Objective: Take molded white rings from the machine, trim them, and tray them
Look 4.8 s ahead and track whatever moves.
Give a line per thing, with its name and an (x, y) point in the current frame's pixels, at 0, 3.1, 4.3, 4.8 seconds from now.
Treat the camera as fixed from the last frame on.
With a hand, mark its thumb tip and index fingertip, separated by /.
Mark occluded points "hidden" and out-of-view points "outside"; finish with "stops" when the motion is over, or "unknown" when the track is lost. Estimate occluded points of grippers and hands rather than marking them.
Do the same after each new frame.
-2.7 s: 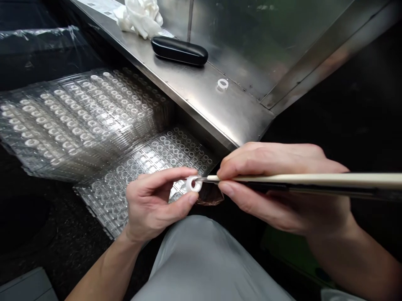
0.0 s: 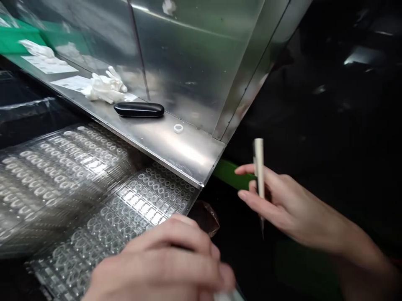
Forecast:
cream-handled trimming knife: (259, 180) (184, 150) stops
white plastic ring: (226, 296) (151, 213) hidden hidden
left hand: (204, 285)/(201, 274) (155, 208)/(157, 207) (178, 194)/(175, 188) (180, 193)/(178, 187)
right hand: (238, 191)/(236, 178) (191, 117)/(189, 119) unknown

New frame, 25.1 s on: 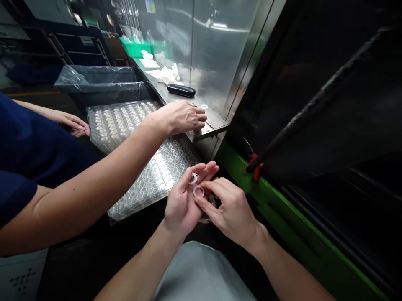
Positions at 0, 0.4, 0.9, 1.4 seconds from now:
white plastic ring: (199, 191) (208, 194) (211, 190) (226, 194)
white plastic ring: (193, 178) (204, 181) hidden hidden
left hand: (192, 168)/(204, 168) (197, 168)/(213, 166) (200, 177)/(220, 173) (225, 195)/(226, 198)
right hand: (198, 194)/(198, 191) (213, 189)/(212, 186) (211, 191)/(214, 194) (229, 201)/(224, 190)

